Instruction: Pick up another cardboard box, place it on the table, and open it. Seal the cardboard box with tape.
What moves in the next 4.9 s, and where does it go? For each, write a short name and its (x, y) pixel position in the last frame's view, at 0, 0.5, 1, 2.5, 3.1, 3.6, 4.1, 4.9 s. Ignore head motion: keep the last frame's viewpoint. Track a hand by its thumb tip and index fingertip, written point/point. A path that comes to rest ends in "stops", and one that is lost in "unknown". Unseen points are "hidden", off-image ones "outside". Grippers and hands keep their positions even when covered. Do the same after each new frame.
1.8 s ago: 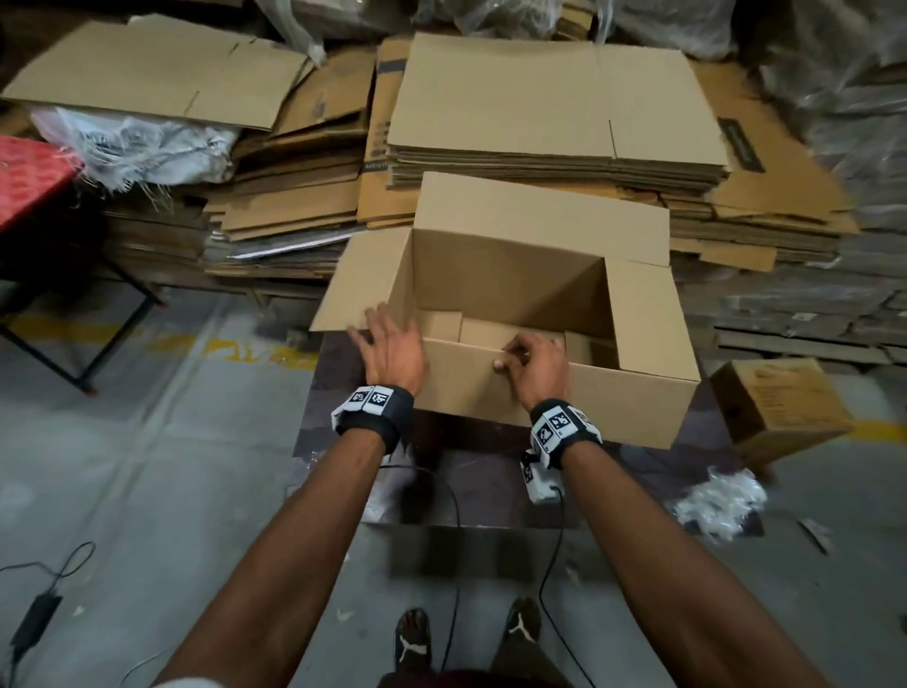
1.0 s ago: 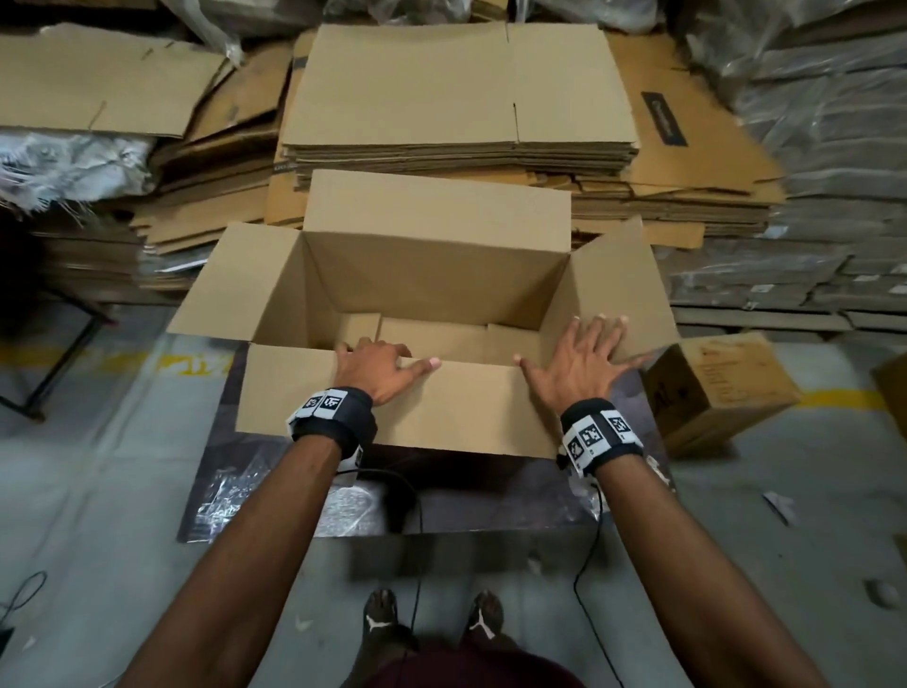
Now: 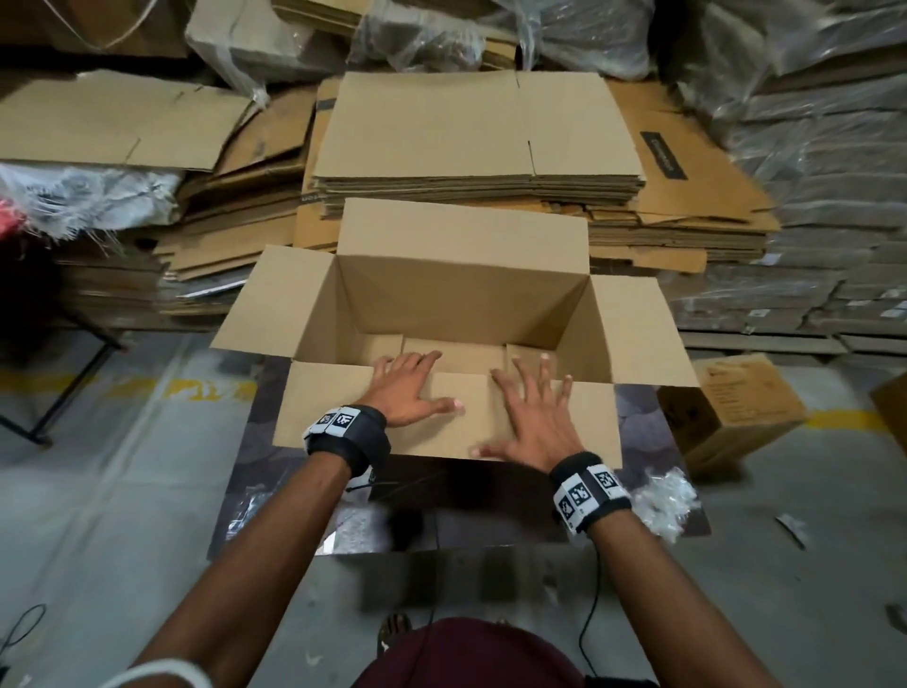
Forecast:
brown cardboard box: (456, 329) (456, 326) (460, 328) (462, 350) (455, 328) (451, 327) (455, 397) (469, 365)
left hand: (462, 404)/(440, 352) (403, 370)/(421, 329) (383, 396)/(365, 351) (341, 377)/(316, 377) (349, 334)/(291, 320) (328, 268)/(305, 259) (329, 334)/(315, 323) (369, 359)/(354, 337)
right hand: (471, 446)/(497, 370) (524, 366)/(506, 317) (535, 389)/(557, 366) (576, 357)/(624, 376) (551, 334)/(634, 303) (553, 268)/(563, 224) (524, 289)/(532, 288) (532, 347)/(514, 319)

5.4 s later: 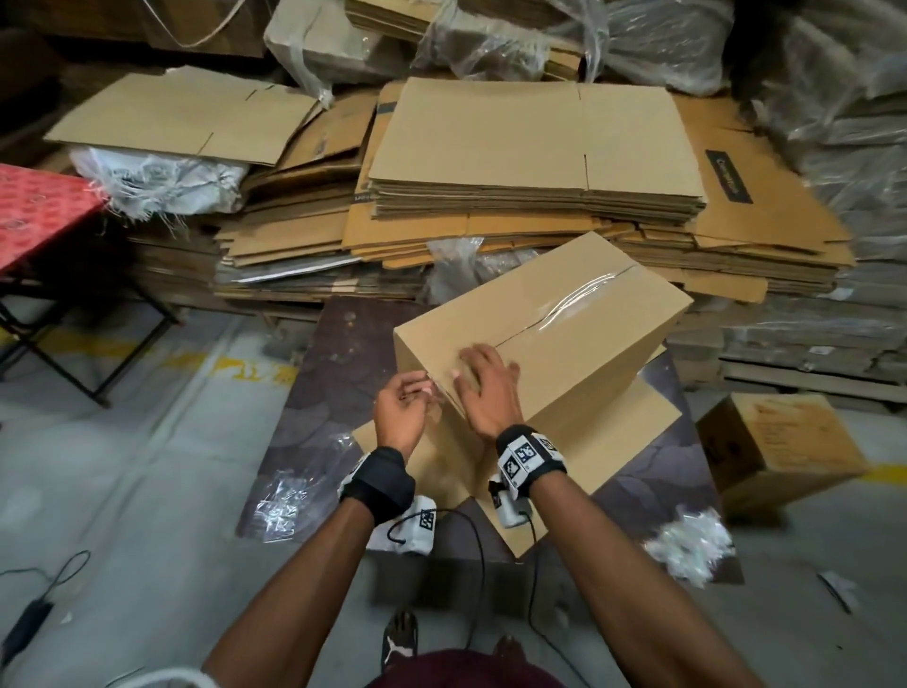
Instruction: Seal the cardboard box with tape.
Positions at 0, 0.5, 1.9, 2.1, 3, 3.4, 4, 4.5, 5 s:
brown cardboard box: (536, 372) (537, 370) (535, 365) (534, 365) (535, 370) (536, 371) (534, 378) (536, 375) (512, 401)
strip of clear tape: (556, 312) (556, 312) (514, 318) (519, 315) (508, 328) (502, 332) (500, 344) (524, 331) (563, 327)
left hand: (424, 395)/(424, 379) (428, 390)/(424, 379) (427, 382)/(429, 389) (429, 387)/(429, 395) (423, 409)/(424, 400) (420, 404)/(425, 417) (441, 378)/(416, 360) (496, 434)/(450, 355) (414, 416)/(414, 341)
right hand: (457, 375)/(459, 357) (460, 388)/(453, 362) (468, 385)/(458, 359) (469, 382)/(460, 355) (448, 380)/(439, 375) (447, 387)/(434, 374) (472, 354)/(464, 354) (485, 361)/(479, 343) (514, 306)/(508, 316)

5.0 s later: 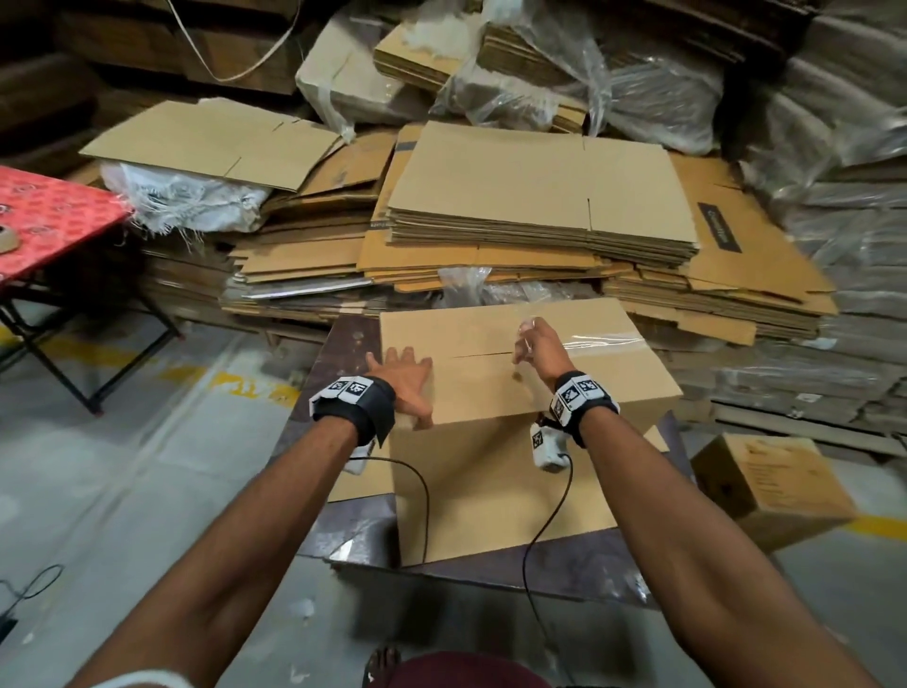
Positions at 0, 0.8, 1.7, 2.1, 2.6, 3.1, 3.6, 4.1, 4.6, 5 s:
brown cardboard box: (517, 418) (489, 407) (478, 397) (474, 396) (461, 387) (460, 386) (478, 382) (481, 379) (492, 355) (481, 354)
strip of clear tape: (574, 343) (548, 347) (553, 346) (553, 341) (572, 343) (574, 345) (614, 342) (661, 393) (690, 493) (696, 550)
left hand: (423, 428)/(426, 357) (431, 409)/(444, 363) (496, 411)/(472, 365) (465, 406)/(468, 358) (502, 378)/(495, 343) (559, 380)/(537, 353) (588, 378)/(565, 345) (632, 407)/(603, 356) (599, 406)/(600, 363) (599, 408)/(599, 367)
right hand: (522, 329)/(517, 338) (541, 364)/(540, 348) (503, 356)/(526, 314) (527, 338)/(516, 334) (570, 330)/(570, 325) (563, 358)/(578, 336) (622, 344)/(614, 334) (652, 391)/(652, 391) (698, 489)/(695, 490) (690, 549)/(702, 539)

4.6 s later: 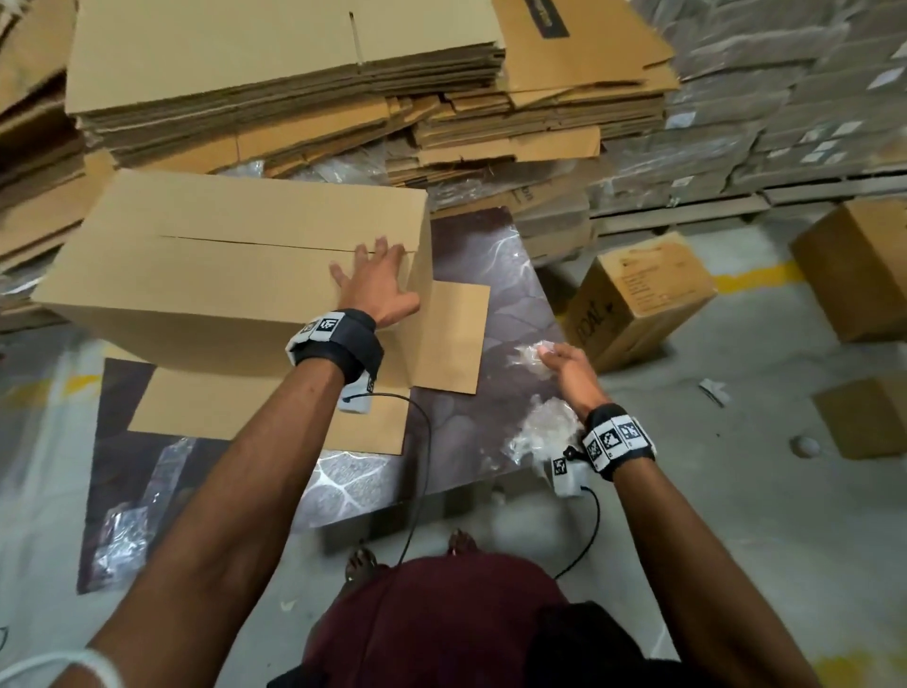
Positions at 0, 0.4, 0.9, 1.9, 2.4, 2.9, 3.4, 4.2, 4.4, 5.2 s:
brown cardboard box: (255, 295) (242, 298) (224, 307) (181, 384) (173, 386) (222, 364) (237, 339) (260, 314) stops
strip of clear tape: (533, 357) (550, 408) (546, 414) hidden hidden hidden hidden hidden hidden hidden
left hand: (408, 307)/(402, 252) (410, 310)/(401, 257) (398, 330)/(396, 272) (219, 471)/(278, 397) (216, 393)/(193, 346) (239, 402)/(235, 365) (274, 386)/(274, 356) (339, 307)/(344, 301) (266, 345)/(271, 342) (293, 413)/(264, 372)
right hand: (539, 352)/(537, 352) (544, 409)/(554, 396) (564, 423)/(552, 399) (284, 427)/(291, 354) (302, 340)/(284, 292) (352, 349)/(363, 326) (368, 347)/(377, 319) (418, 304)/(422, 294) (420, 302)/(424, 293) (399, 314)/(409, 295)

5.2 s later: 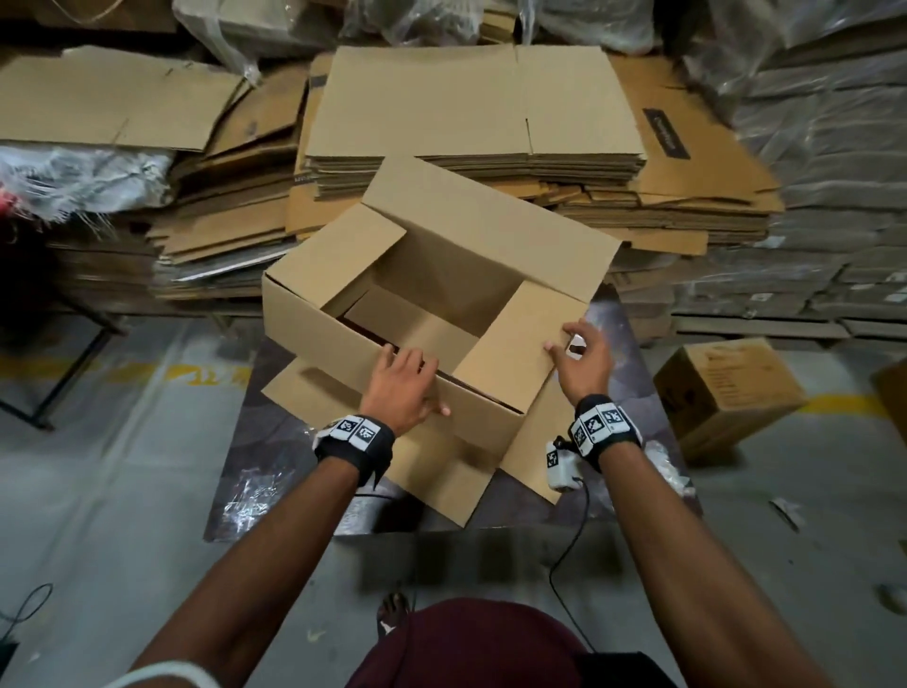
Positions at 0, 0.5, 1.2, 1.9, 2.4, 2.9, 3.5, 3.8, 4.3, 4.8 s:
brown cardboard box: (432, 326) (387, 315) (395, 314) (394, 310) (427, 305) (459, 309) (454, 304) (451, 300) (458, 298) (461, 302)
left hand: (446, 411)/(427, 371) (468, 358)/(449, 348) (459, 353)/(433, 343) (457, 340)/(440, 331) (384, 351)/(381, 352) (397, 347)/(393, 335) (343, 323)/(294, 304) (343, 319)/(296, 302) (343, 324)/(298, 304) (406, 399)/(411, 339)
right hand: (550, 346)/(561, 332) (505, 347)/(508, 336) (538, 322)/(567, 292) (527, 314)/(544, 322) (465, 336)/(468, 324) (438, 339)/(443, 342) (436, 336)/(442, 338) (438, 334)/(441, 336) (427, 336)/(438, 337) (500, 391)/(477, 342)

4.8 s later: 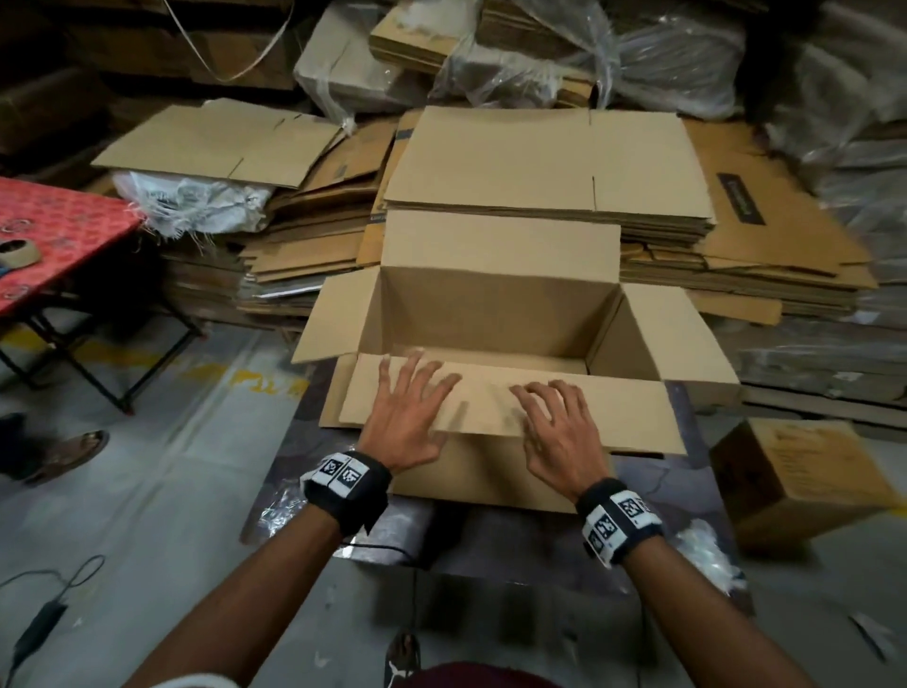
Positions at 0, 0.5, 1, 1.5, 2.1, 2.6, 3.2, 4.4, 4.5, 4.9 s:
brown cardboard box: (507, 348) (517, 348) (495, 341) (490, 344) (498, 319) (512, 337) (502, 355) (528, 358) (528, 359) (526, 366)
left hand: (443, 436)/(454, 378) (428, 395)/(421, 360) (414, 397)/(373, 376) (404, 396)/(362, 381) (417, 318)/(350, 257) (453, 311)/(415, 272) (492, 384)/(481, 320) (386, 377)/(394, 350) (382, 385)/(390, 357) (372, 401)/(370, 376)
right hand: (536, 441)/(519, 389) (539, 380)/(540, 340) (555, 443)/(559, 429) (592, 418)/(644, 405) (573, 336)/(663, 294) (579, 362)/(608, 285) (537, 396)/(563, 332) (526, 468)/(534, 385) (533, 463)/(535, 386) (523, 438)/(522, 380)

